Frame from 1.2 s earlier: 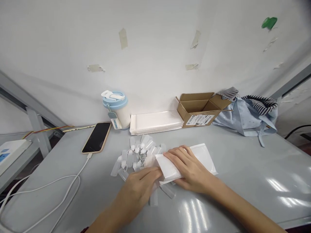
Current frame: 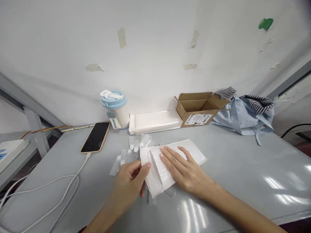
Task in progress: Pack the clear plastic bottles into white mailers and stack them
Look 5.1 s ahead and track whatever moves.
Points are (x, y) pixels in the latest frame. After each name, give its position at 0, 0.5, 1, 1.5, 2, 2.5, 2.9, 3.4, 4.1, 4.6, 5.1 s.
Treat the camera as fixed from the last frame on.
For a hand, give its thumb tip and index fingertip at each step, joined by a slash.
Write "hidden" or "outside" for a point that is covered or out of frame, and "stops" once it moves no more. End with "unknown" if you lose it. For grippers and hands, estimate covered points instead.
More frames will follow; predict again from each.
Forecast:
white bubble mailer: (173, 163) (178, 164) (209, 136) (208, 138) (210, 136) stops
white bubble mailer: (155, 120) (155, 120) (155, 120) (155, 120) (155, 120) (155, 120) (152, 120) (151, 140) (172, 158) (190, 140) (191, 143)
left hand: (151, 161)/(145, 183) (153, 174)/(163, 168) (145, 164)/(150, 161) (142, 163)/(147, 159) (142, 162)/(146, 157) (135, 159)/(140, 154) (138, 156)/(139, 150) (127, 145)/(128, 143) (150, 162)/(149, 165) (137, 153)/(138, 154) (131, 144)/(133, 148)
right hand: (173, 167)/(161, 156) (176, 172)/(164, 164) (202, 143)/(186, 143) (192, 133)/(189, 137) (186, 128)/(182, 130) (168, 129)/(166, 123) (167, 124)/(166, 120) (178, 140)/(171, 139) (167, 168)/(160, 144) (185, 143)/(179, 130) (184, 147)/(177, 136)

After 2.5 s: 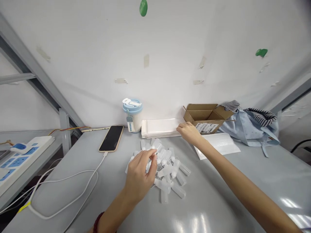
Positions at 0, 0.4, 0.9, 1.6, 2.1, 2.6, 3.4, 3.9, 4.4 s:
white bubble mailer: (162, 126) (163, 126) (164, 143) (184, 161) (200, 146) (200, 148) (189, 160) (190, 160) (190, 144)
clear plastic bottle: hidden hidden hidden hidden hidden (145, 150) (161, 155) hidden hidden
left hand: (154, 157)/(159, 153) (156, 154)/(156, 150) (145, 145)/(145, 144) (165, 161)/(164, 165) (152, 153)/(152, 155) (147, 146)/(148, 149) (156, 152)/(157, 154) (162, 157)/(167, 158) (150, 154)/(149, 158)
right hand: (177, 135)/(176, 129) (177, 130)/(176, 127) (189, 145)/(183, 143) (179, 169)/(174, 146) (195, 148)/(189, 136) (193, 152)/(187, 141) (185, 163)/(176, 149) (184, 164)/(176, 150) (190, 151)/(187, 138)

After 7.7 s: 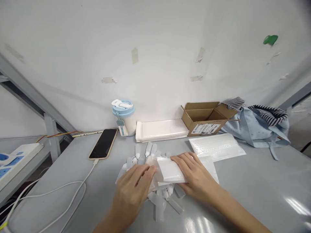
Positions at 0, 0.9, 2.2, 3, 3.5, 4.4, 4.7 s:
white bubble mailer: (185, 170) (184, 171) (185, 171) (181, 172) (180, 161) (214, 162) (242, 150)
left hand: (148, 173)/(157, 169) (156, 177)/(162, 180) (150, 184)/(165, 169) (156, 168)/(158, 175) (152, 162)/(160, 173) (175, 172)/(189, 160) (208, 160)/(207, 173)
right hand: (179, 173)/(170, 161) (177, 173)/(169, 161) (180, 172)/(170, 159) (182, 169)/(172, 154) (178, 172)/(165, 164) (197, 170)/(188, 164) (214, 147)/(204, 149)

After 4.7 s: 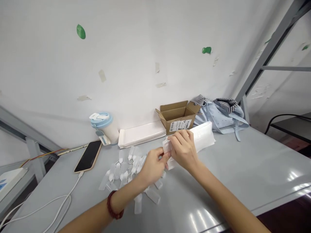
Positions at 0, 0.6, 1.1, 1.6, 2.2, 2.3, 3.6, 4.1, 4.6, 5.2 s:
white bubble mailer: (190, 138) (187, 140) (188, 139) (187, 139) (181, 137) stops
white bubble mailer: (142, 134) (142, 134) (142, 134) (142, 134) (141, 134) (142, 134) (150, 161) (156, 154) (158, 153) (165, 155)
clear plastic bottle: hidden hidden hidden hidden hidden hidden hidden (115, 155) (115, 155) (124, 152)
left hand: (171, 151)/(170, 161) (177, 141)/(175, 141) (175, 146)/(173, 146) (156, 137)/(153, 133) (150, 139)/(149, 134) (150, 138)/(149, 133) (131, 163)/(138, 166) unknown
right hand: (174, 139)/(169, 143) (203, 128)/(206, 126) (200, 128)/(204, 134) (201, 125)/(206, 124) (186, 127)/(187, 125) (183, 129)/(184, 127) (149, 174)/(139, 153) (160, 160)/(152, 141) (162, 157)/(153, 144) (160, 158)/(156, 148)

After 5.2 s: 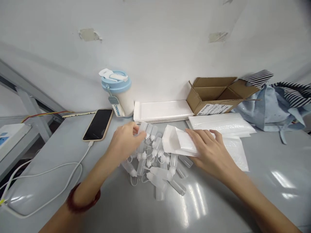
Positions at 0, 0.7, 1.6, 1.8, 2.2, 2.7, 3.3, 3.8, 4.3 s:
white bubble mailer: (203, 146) (202, 134) (196, 148) (198, 141) (202, 143) (201, 143) (201, 148) (203, 153) (207, 157)
clear plastic bottle: (149, 131) (148, 130) (167, 142) hidden hidden hidden hidden hidden hidden
clear plastic bottle: hidden hidden hidden hidden (156, 144) (150, 128) (157, 138) (165, 144) (169, 148)
left hand: (142, 132)/(139, 135) (148, 134)/(147, 134) (164, 145)/(174, 141) (146, 131)/(150, 129) (155, 139)/(153, 138) (147, 135)/(148, 127) (153, 140)/(154, 137) (159, 142)/(154, 140) (162, 144)/(163, 146)
right hand: (190, 146)/(186, 132) (198, 141)/(197, 123) (187, 151)/(181, 137) (191, 145)/(188, 131) (191, 145)/(187, 131) (187, 145)/(185, 133) (189, 149)/(183, 136) (184, 153)/(179, 140) (184, 154)/(176, 142)

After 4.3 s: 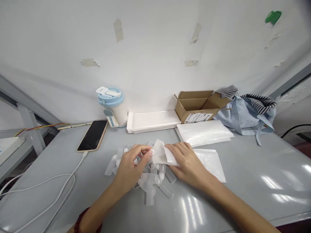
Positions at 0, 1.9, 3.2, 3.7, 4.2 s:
white bubble mailer: (189, 160) (185, 161) (177, 158) (190, 161) (210, 130)
left hand: (150, 150)/(152, 152) (160, 161)/(150, 195) (145, 149)/(142, 168) (155, 161)/(167, 159) (188, 129)/(187, 134)
right hand: (171, 159)/(163, 148) (170, 162)/(161, 151) (175, 164)/(163, 156) (176, 164)/(166, 158) (214, 121)/(213, 118)

